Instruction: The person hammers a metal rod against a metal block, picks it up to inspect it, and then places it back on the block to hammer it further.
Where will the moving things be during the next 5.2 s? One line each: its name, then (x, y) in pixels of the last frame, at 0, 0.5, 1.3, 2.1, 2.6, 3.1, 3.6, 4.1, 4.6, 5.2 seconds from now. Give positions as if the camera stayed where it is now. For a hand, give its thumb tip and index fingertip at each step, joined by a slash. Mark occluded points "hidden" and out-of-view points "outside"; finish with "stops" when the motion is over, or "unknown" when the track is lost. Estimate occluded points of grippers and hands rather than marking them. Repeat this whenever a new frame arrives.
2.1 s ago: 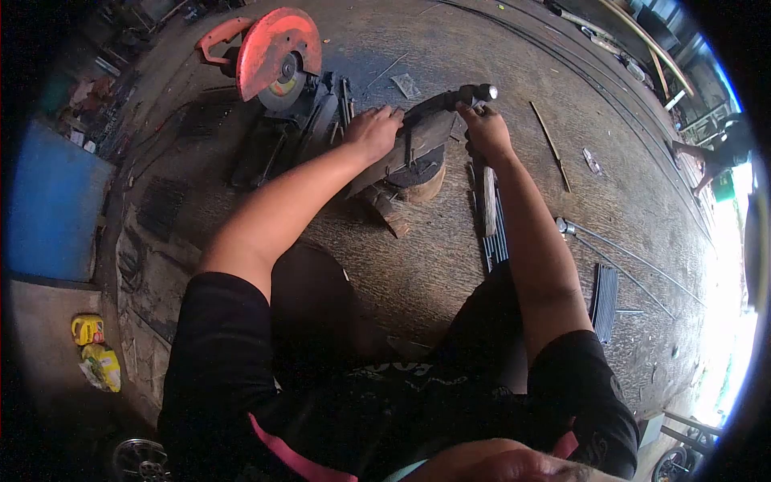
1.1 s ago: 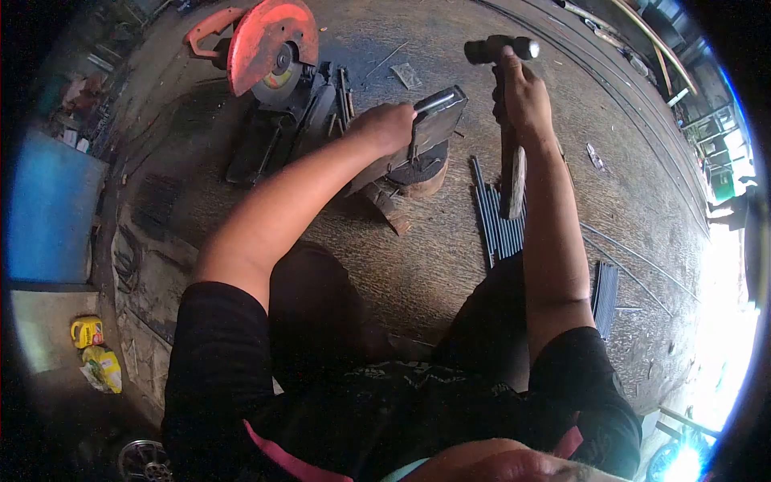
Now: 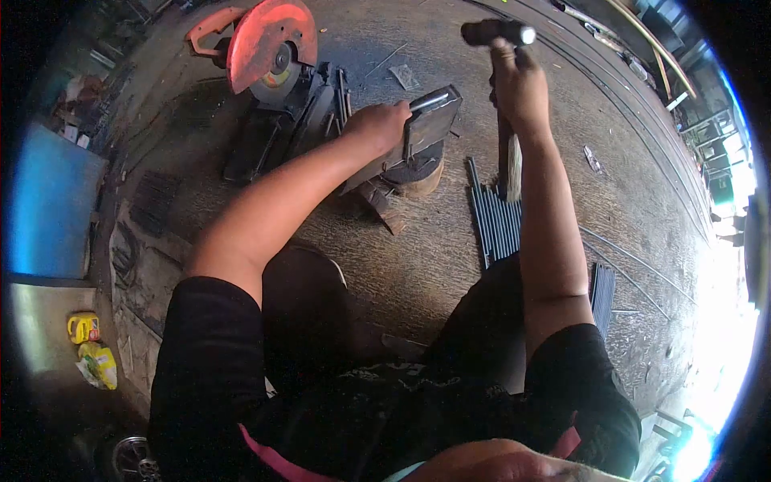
ball-peen hammer with wooden handle: (499, 36) (497, 32) (463, 73) (463, 71) (478, 79) (470, 82) (496, 44) (502, 29) (493, 32) (497, 41)
right hand: (494, 41)/(498, 54) (492, 38)/(490, 60) (461, 75)/(475, 88) (460, 74)/(470, 94) (473, 83)/(479, 107) (460, 84)/(475, 97) (488, 51)/(493, 65) (488, 40)/(492, 53) (483, 41)/(492, 56) (492, 45)/(493, 67)

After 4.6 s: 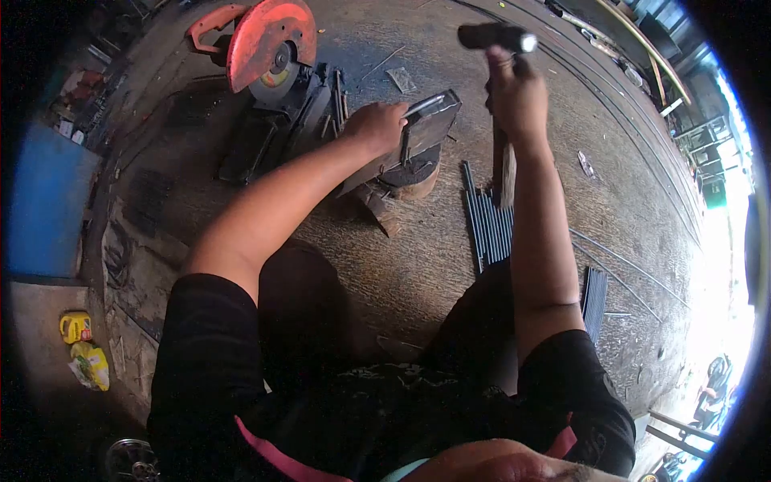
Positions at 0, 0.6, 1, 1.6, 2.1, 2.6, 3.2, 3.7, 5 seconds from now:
ball-peen hammer with wooden handle: (498, 40) (501, 49) (469, 81) (475, 72) (454, 86) (454, 87) (460, 91) (428, 112) (447, 66)
grey metal rod: (388, 118) (392, 118) (389, 118) (396, 125) (386, 118) (386, 119) (387, 120) (387, 108) (340, 111)
left hand: (403, 122)/(398, 112) (403, 126)/(405, 112) (401, 122)/(404, 111) (409, 129)/(400, 129) (402, 116)/(391, 121) (403, 118)/(394, 120) (403, 116)/(394, 118) (413, 87)/(412, 108) (344, 73)/(353, 90)
right hand: (488, 49)/(495, 64) (497, 53)/(496, 74) (465, 84)/(474, 105) (470, 75)/(478, 93) (446, 91)/(456, 110) (443, 92)/(459, 104) (452, 96)/(465, 112) (456, 92)/(421, 137) (459, 0)/(460, 9)

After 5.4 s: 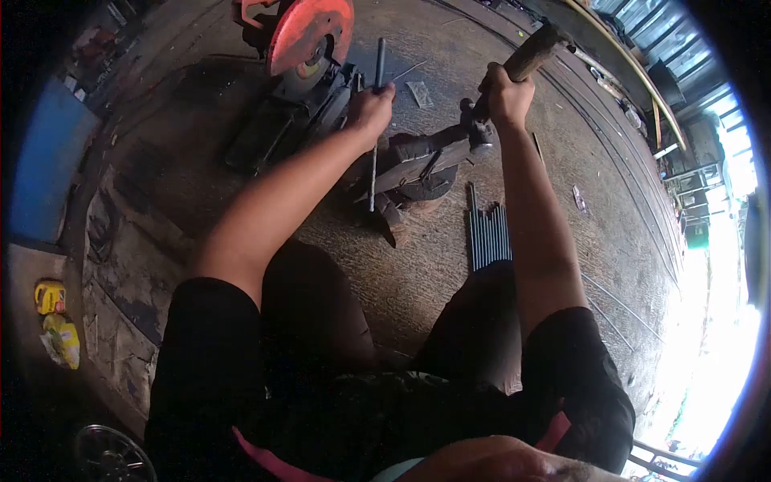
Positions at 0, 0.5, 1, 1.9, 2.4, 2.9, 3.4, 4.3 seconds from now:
ball-peen hammer with wooden handle: (479, 119) (477, 118) (525, 64) (478, 121) (489, 123) (526, 152) (494, 204) (556, 108)
grey metal rod: (377, 120) (379, 126) (383, 132) (383, 134) (423, 136) (473, 139) (485, 171) (425, 141)
left hand: (390, 86)/(392, 105) (396, 96)/(390, 111) (404, 103)/(402, 123) (411, 104)/(401, 120) (457, 105)/(451, 128) (523, 152)/(501, 149) (512, 202)/(492, 169) (447, 140)/(433, 142)
right hand: (490, 68)/(490, 76) (490, 70)/(491, 76) (571, 15)/(557, 22) (494, 80)/(494, 86) (543, 85)/(532, 84) (587, 166)/(551, 177) (485, 213)/(480, 190) (557, 106)/(538, 123)

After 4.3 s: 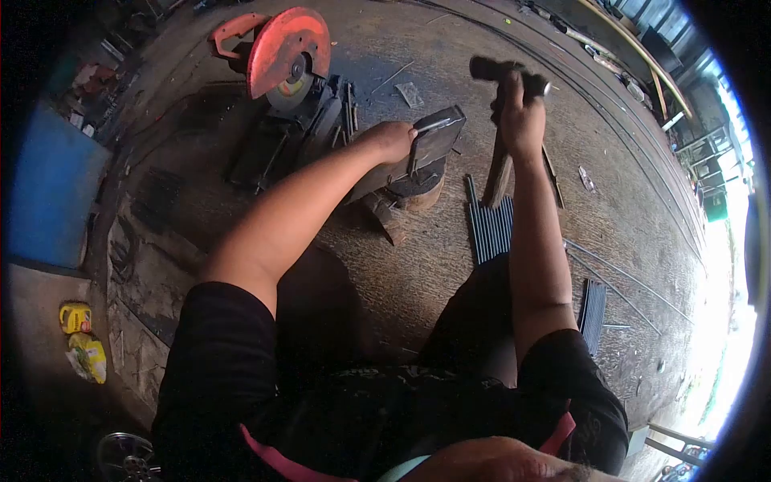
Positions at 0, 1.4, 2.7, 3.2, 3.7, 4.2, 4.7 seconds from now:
ball-peen hammer with wooden handle: (511, 77) (472, 109) (485, 91) (474, 104) (469, 108) (478, 92) (513, 69)
grey metal rod: (398, 136) (379, 147) (398, 132) stops
left hand: (417, 131)/(407, 136) (416, 139)/(409, 137) (414, 134)/(410, 125) (413, 132)/(410, 130) (411, 129)/(408, 126) (408, 129)/(413, 118) (408, 127)/(415, 119)
right hand: (509, 73)/(498, 97) (458, 111)/(475, 113) (472, 97)/(489, 99) (459, 108)/(473, 110) (458, 109)/(474, 116) (465, 96)/(476, 96) (493, 69)/(502, 67)

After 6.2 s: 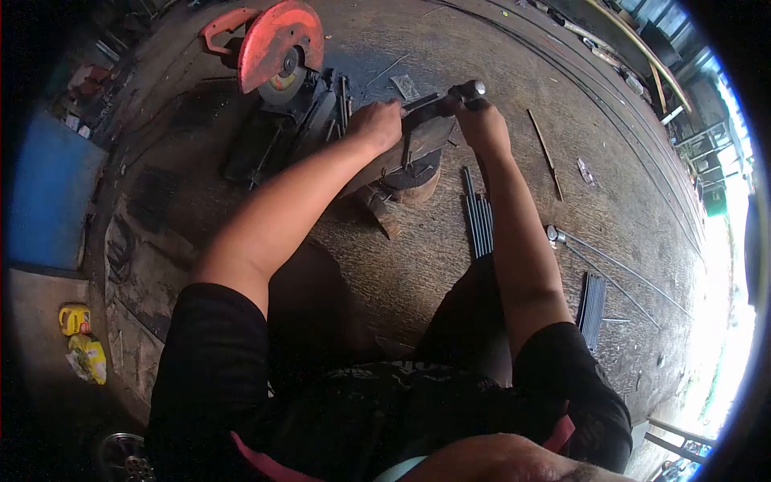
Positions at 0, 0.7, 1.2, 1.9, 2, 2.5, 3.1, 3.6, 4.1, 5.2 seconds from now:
ball-peen hammer with wooden handle: (463, 98) (483, 74) (470, 104) (428, 230) stops
grey metal rod: (385, 116) (393, 121) (395, 120) (383, 133) (382, 135) (415, 149) (412, 242) (386, 180) (459, 137) (429, 148)
left hand: (397, 116)/(390, 117) (405, 118)/(410, 110) (407, 125)/(409, 115) (400, 103)/(409, 117) (396, 103)/(405, 118) (439, 108)/(434, 116) (337, 75)/(393, 82) (285, 53)/(323, 50) (441, 20)/(453, 33) (374, 27)/(417, 44)
right hand: (450, 104)/(467, 108) (473, 78)/(486, 81) (458, 105)/(472, 115) (423, 221)/(426, 231) (426, 233)/(435, 238) (443, 175)/(444, 168) (427, 302)/(423, 278) (420, 255)/(419, 235) (462, 199)/(448, 185) (442, 215)/(440, 198)

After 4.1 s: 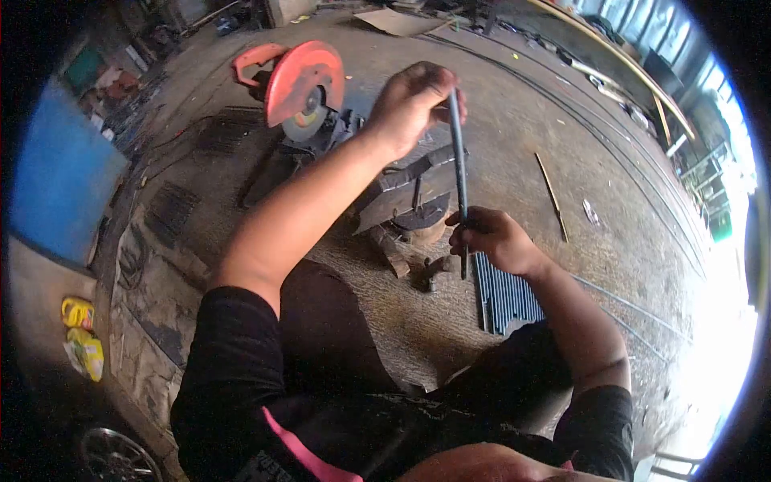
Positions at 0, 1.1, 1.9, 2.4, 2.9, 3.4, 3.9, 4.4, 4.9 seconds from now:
grey metal rod: (461, 181) (433, 190) (431, 179) (436, 184) (428, 186) (427, 188) (420, 193) (435, 187) (433, 188)
left hand: (446, 75)/(457, 86) (389, 84)/(424, 99) (378, 82)/(410, 87) (373, 77)/(411, 86) (309, 55)/(420, 53) (306, 60)/(415, 49) (305, 59)/(415, 46) unknown
right hand: (464, 238)/(452, 225) (444, 252)/(443, 236) (447, 239)/(446, 236) (462, 231)/(456, 231) (453, 232)/(451, 233) (444, 240)/(459, 227) stops

